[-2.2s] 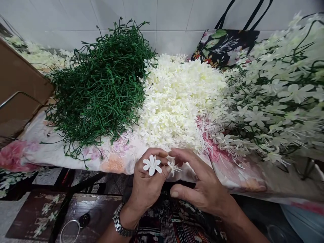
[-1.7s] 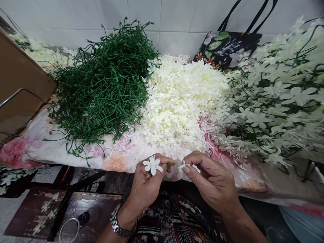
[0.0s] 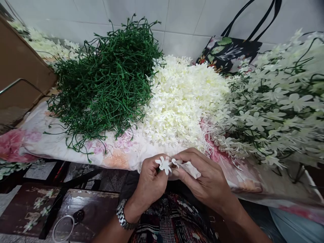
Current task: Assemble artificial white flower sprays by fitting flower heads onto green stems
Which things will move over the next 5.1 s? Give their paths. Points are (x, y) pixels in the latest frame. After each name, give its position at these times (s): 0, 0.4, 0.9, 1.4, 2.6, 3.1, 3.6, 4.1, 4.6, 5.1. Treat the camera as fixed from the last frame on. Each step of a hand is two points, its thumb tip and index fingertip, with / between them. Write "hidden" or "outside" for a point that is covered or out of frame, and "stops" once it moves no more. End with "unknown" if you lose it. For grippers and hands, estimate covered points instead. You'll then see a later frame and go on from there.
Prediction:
green stem with white flower: (165, 165) (167, 169) (170, 167) (171, 166) hidden outside outside outside hidden hidden
left hand: (172, 167)/(169, 174) (173, 168)/(177, 176) (169, 170)/(172, 179) (170, 169)/(173, 176) (167, 166)/(171, 144) (164, 140)/(171, 139) (196, 147)/(203, 148) (175, 151)/(187, 147) (168, 154)/(178, 147) (173, 153)/(173, 160)
right hand: (177, 166)/(175, 162) (189, 168)/(182, 170) (182, 160)/(180, 167) (183, 163)/(182, 167) unknown

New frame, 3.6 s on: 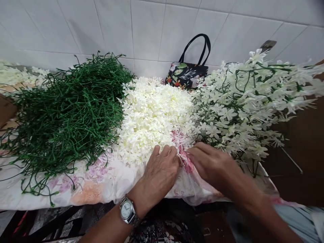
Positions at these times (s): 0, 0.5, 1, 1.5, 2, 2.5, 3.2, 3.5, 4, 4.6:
white flower head: hidden hidden (162, 170) (162, 170) (154, 172) (153, 175) (139, 185) (136, 187) (138, 191) (137, 195)
left hand: (170, 164)/(177, 163) (150, 172)/(161, 166) (143, 177)/(153, 168) (149, 174)/(150, 182) (144, 174)/(149, 183) (141, 175)/(146, 184) (138, 187)/(137, 182) (139, 191)/(139, 186) (139, 191)/(143, 191) (138, 195)/(142, 192)

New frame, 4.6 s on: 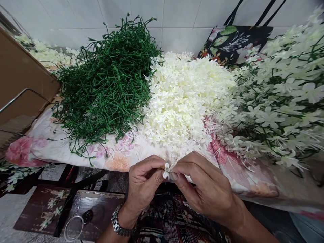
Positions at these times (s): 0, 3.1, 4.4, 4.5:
white flower head: (167, 171) (176, 167) (182, 183) (180, 186)
thin green branched stem: hidden (123, 164) (147, 178) (156, 183)
left hand: (168, 171)/(172, 170) (106, 172)/(117, 171) (144, 177)/(146, 180) (159, 181)/(158, 187)
right hand: (176, 173)/(173, 177) (179, 169)/(178, 167) (183, 178)/(183, 184) (184, 182)/(183, 189)

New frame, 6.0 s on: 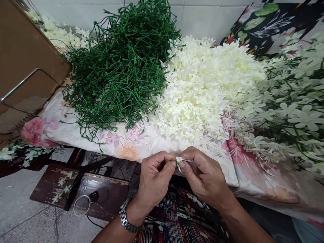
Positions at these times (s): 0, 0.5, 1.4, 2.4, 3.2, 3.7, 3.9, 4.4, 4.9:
white flower head: (179, 161) (174, 161) (179, 163) (177, 174) (178, 171) (154, 187) (161, 188) (165, 181) (165, 169)
thin green branched stem: (175, 163) (169, 163) (174, 163) (172, 172) (174, 182) (176, 191) (180, 187) (174, 178) (173, 164)
left hand: (175, 161)/(176, 170) (175, 161)/(170, 167) (175, 161)/(176, 170) (177, 173)/(172, 174) (185, 170)/(177, 174) (160, 193)/(157, 189) (169, 195)/(164, 191) (185, 183)/(189, 182) (185, 165)/(189, 174)
right hand: (181, 160)/(180, 165) (183, 166)/(182, 161) (185, 163)/(178, 165) (186, 174)/(179, 179) (185, 167)/(179, 174) (194, 186)/(187, 176) (193, 187)/(185, 189) (189, 190)/(175, 182) (213, 152)/(209, 157)

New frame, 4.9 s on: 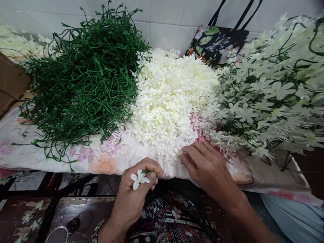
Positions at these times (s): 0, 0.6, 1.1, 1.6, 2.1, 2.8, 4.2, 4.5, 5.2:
white flower head: (140, 179) (143, 181) (150, 174) (147, 170) (150, 171) (147, 176) (148, 182) (140, 184) (157, 196)
thin green branched stem: (147, 172) (155, 170) (155, 167) (152, 164) (155, 166) (152, 170) (153, 174) (153, 172) (163, 178)
white flower head: hidden hidden (168, 170) (163, 166) (167, 169) (167, 171) (166, 175) (170, 173) (168, 176)
left hand: (159, 171)/(162, 180) (161, 171)/(167, 172) (162, 168)/(163, 173) (158, 165)/(157, 169) (166, 167)/(163, 172) (163, 172)/(164, 177) (161, 175)/(162, 182) (158, 174)/(166, 176) (157, 183)/(168, 190)
right hand: (185, 153)/(183, 158) (192, 157)/(192, 164) (176, 166)/(174, 167) (181, 161)/(180, 169) (172, 170)/(171, 172) (171, 170)/(171, 174) (165, 183)/(163, 167) (173, 171)/(171, 173) (174, 174)/(168, 178)

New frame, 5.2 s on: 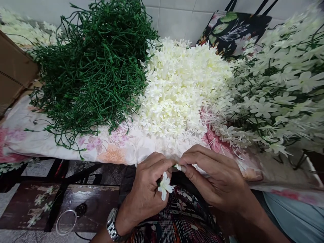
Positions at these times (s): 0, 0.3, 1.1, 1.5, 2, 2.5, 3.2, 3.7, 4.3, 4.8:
white flower head: (165, 186) (166, 180) (168, 171) (166, 175) (170, 173) (162, 171) (263, 92) hidden hidden hidden
thin green branched stem: (171, 169) (169, 168) (163, 170) (161, 171) (165, 172) (165, 166) (262, 99) hidden hidden hidden
white flower head: (178, 167) (176, 164) (171, 159) (174, 162) (172, 160) (174, 162) hidden hidden hidden hidden
left hand: (165, 173)/(177, 180) (166, 170)/(174, 176) (164, 164)/(168, 175) (166, 165)/(171, 176) (163, 167)/(170, 176) (172, 166)/(171, 182) (169, 156)/(171, 143) (158, 151)/(167, 149) (167, 142)/(173, 149) (167, 146)/(175, 152)
right hand: (185, 165)/(178, 168) (183, 161)/(177, 165) (176, 158)/(173, 161) (185, 163)/(178, 162) (179, 161)/(175, 164) (179, 168)/(174, 151) unknown

